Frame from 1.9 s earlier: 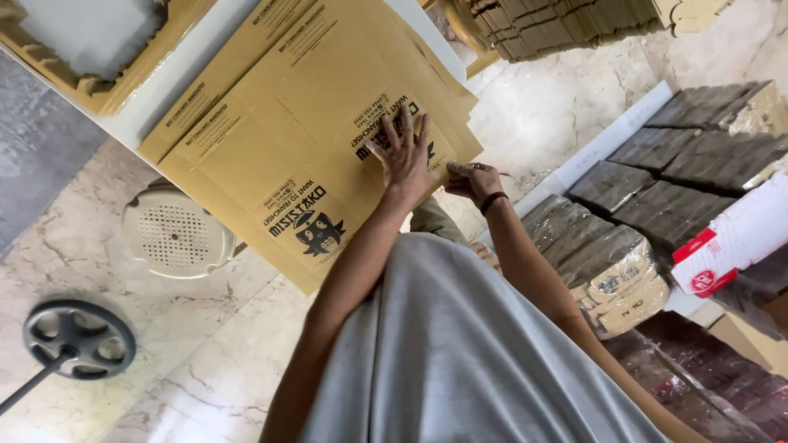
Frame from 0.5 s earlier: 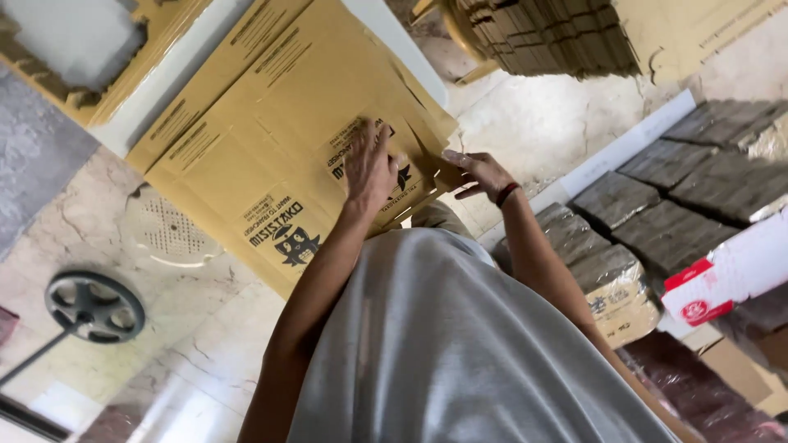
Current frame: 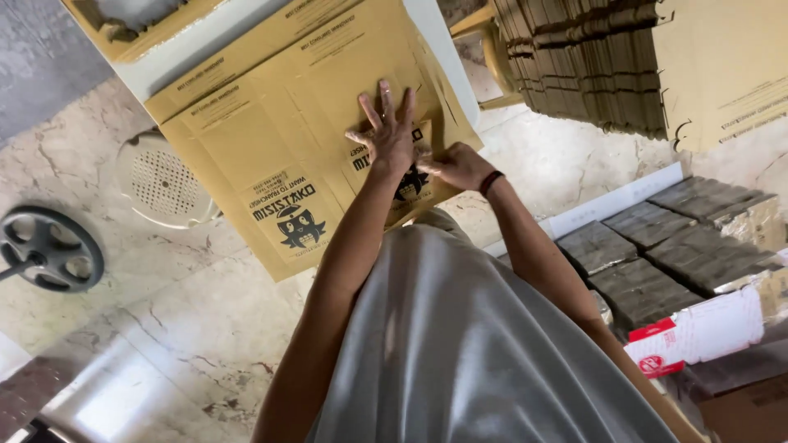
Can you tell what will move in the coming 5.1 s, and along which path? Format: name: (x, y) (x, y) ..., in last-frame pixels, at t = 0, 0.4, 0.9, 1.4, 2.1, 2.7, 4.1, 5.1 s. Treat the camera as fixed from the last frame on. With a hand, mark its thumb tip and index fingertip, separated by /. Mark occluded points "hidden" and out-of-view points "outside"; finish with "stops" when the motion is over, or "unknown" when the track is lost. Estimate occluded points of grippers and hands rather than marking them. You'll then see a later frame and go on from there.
printed die-cut brown cardboard sheets: (318, 133) (304, 138) (309, 133) (307, 123) (307, 122) (300, 115) (308, 148) (325, 153)
left hand: (410, 160)/(409, 86) (421, 93)/(368, 40) (427, 97)/(358, 45) (426, 78)/(359, 41) (414, 108)/(363, 54) (403, 109)/(366, 57) (396, 117)/(399, 82) (345, 226)/(337, 175)
right hand: (419, 161)/(438, 183) (421, 115)/(421, 139) (415, 123)/(422, 144) (416, 123)/(417, 139) (436, 96)/(430, 122) (410, 66)/(419, 100) (509, 129)/(504, 144) (360, 238)/(371, 241)

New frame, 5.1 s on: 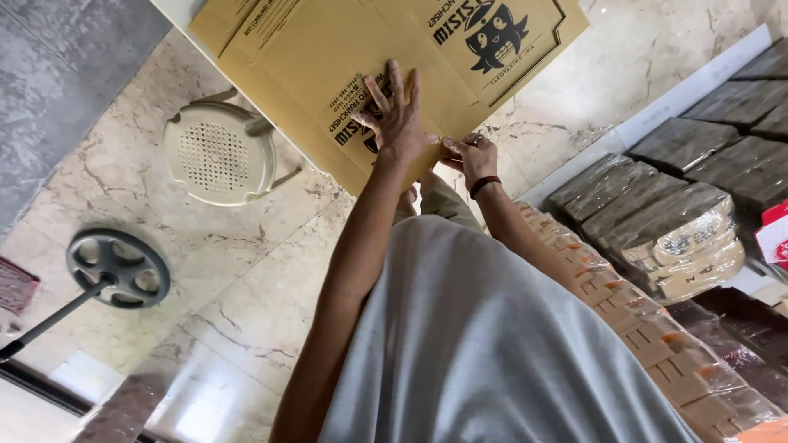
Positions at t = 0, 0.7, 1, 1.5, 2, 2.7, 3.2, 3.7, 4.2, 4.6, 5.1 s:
printed die-cut brown cardboard sheets: (394, 43) (400, 48) (386, 51) (382, 59) (380, 55) (371, 29) (375, 17) (351, 20) (342, 35) (345, 24) (344, 29)
left hand: (426, 134)/(411, 66) (430, 127)/(392, 58) (423, 125)/(387, 56) (392, 161)/(368, 90) (377, 161)/(369, 96) (303, 161)/(317, 165) (333, 126)/(329, 137) (275, 128)/(318, 134) (281, 136)/(321, 140) (275, 126)/(314, 136) (273, 123)/(308, 135)
right hand: (447, 142)/(461, 141) (448, 119)/(442, 141) (425, 116)/(421, 134) (381, 191)/(384, 204) (364, 195)/(364, 209) (362, 163)/(375, 165) (349, 141)/(360, 137) (294, 132)/(328, 136) (290, 143)/(325, 133) (306, 135)/(341, 131) (301, 143)/(339, 136)

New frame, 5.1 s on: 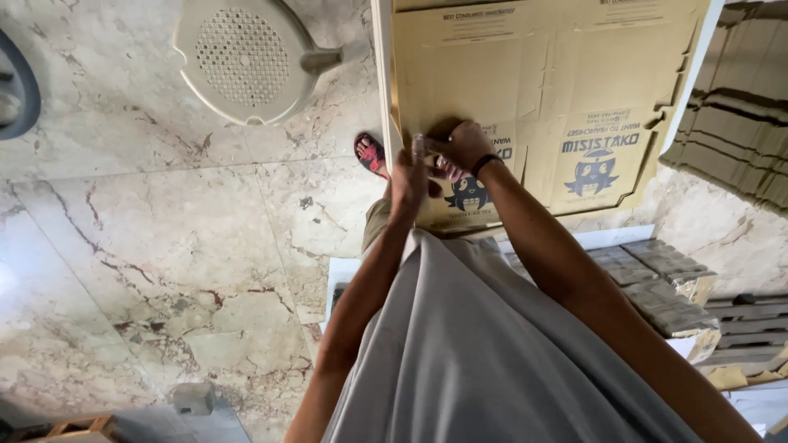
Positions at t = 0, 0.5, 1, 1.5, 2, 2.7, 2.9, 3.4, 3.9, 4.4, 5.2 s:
printed die-cut brown cardboard sheets: (542, 105) (538, 103) (546, 100) (552, 96) (539, 113) (560, 125) (558, 118) (542, 99) (541, 91) (535, 98) (533, 93)
left hand: (425, 129)/(435, 154) (408, 126)/(420, 146) (412, 114)/(435, 137) (438, 104)/(454, 123) (420, 177)/(417, 182) (451, 224)/(450, 213) (434, 206)/(390, 187) (527, 118)/(495, 59) (515, 119)/(488, 62) (503, 123)/(490, 60) (510, 120)/(487, 66)
right hand: (413, 148)/(446, 163) (411, 140)/(440, 161) (423, 137)/(432, 142) (406, 107)/(415, 99) (536, 157)/(540, 168) (549, 153)/(555, 177) (546, 160)/(556, 180) (544, 135)/(521, 158) (543, 130)/(518, 146) (549, 133)/(534, 153) (540, 141)/(519, 160)

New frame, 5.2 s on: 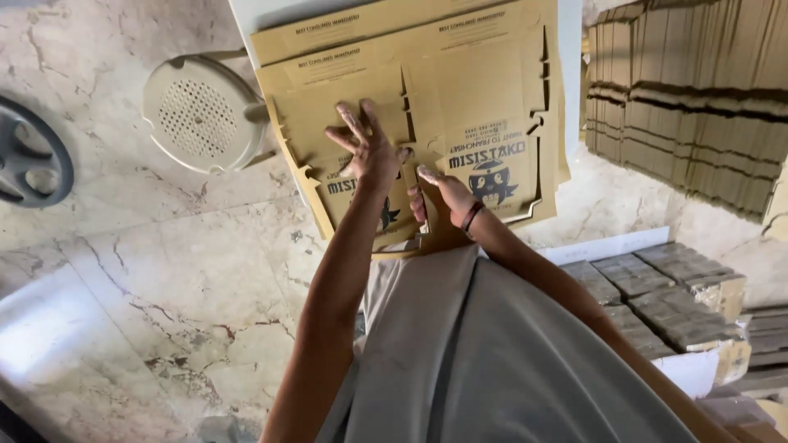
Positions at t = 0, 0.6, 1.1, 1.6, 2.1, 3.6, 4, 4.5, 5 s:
left hand: (400, 151)/(364, 107) (434, 165)/(424, 172) (430, 139)/(448, 161) (433, 131)/(445, 155) (417, 138)/(445, 161) (414, 142)/(429, 140) (408, 125)/(432, 138) (463, 98)/(482, 128) (460, 155)/(447, 165)
right hand: (417, 168)/(411, 187) (437, 179)/(449, 191) (432, 147)/(456, 168) (434, 142)/(457, 164) (434, 141)/(456, 161) (433, 134)/(456, 140) (429, 124)/(446, 139) (431, 97)/(435, 100) (456, 119)/(467, 123)

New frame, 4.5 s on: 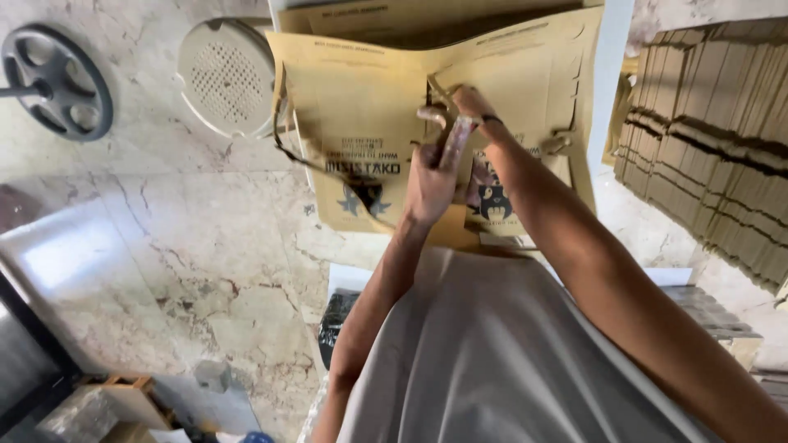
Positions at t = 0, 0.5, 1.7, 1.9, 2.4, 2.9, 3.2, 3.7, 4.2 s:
printed die-cut brown cardboard sheets: (433, 129) (425, 142) (412, 129) (415, 131) (420, 119) (425, 124) (430, 142) (425, 142) (421, 126)
left hand: (461, 120)/(479, 152) (457, 174)/(447, 179) (356, 239)/(363, 236) (351, 241)/(361, 233) (402, 157)/(398, 125) (385, 76)/(375, 35) (353, 88)/(337, 39) (365, 59)/(360, 27) (342, 64)/(351, 31)
right hand: (453, 103)/(457, 106) (468, 133)/(481, 137) (545, 223)/(556, 218) (551, 217)/(553, 220) (534, 227)/(531, 243) (444, 243)/(441, 239) (416, 240)/(404, 238) (413, 239)/(407, 228) (373, 230)/(378, 221)

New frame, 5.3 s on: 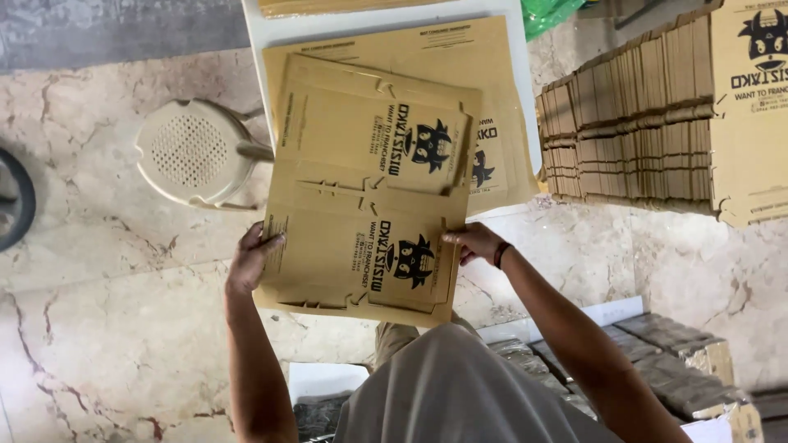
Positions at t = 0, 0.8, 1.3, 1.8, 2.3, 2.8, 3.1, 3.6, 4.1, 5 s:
printed die-cut brown cardboard sheets: (367, 187) (413, 194) (396, 182) (393, 143) (394, 132) (400, 135) (409, 136) (395, 140) (388, 141) (408, 138)
left hand: (287, 237)/(277, 218) (425, 264)/(434, 263) (304, 281)/(297, 270) (304, 238)/(277, 228) (452, 193)/(431, 157) (505, 191)/(481, 138) (513, 191)/(486, 141) (505, 211)/(498, 150) (499, 206)/(497, 150) (488, 194)/(500, 145)
right hand: (441, 234)/(448, 235) (506, 248)/(511, 240) (514, 232)/(513, 226) (508, 190)/(516, 188) (520, 197)/(514, 203) (509, 210)/(526, 223) (521, 207)/(514, 214) (507, 213)/(510, 213) (513, 213)/(510, 214) (496, 208)/(512, 230)

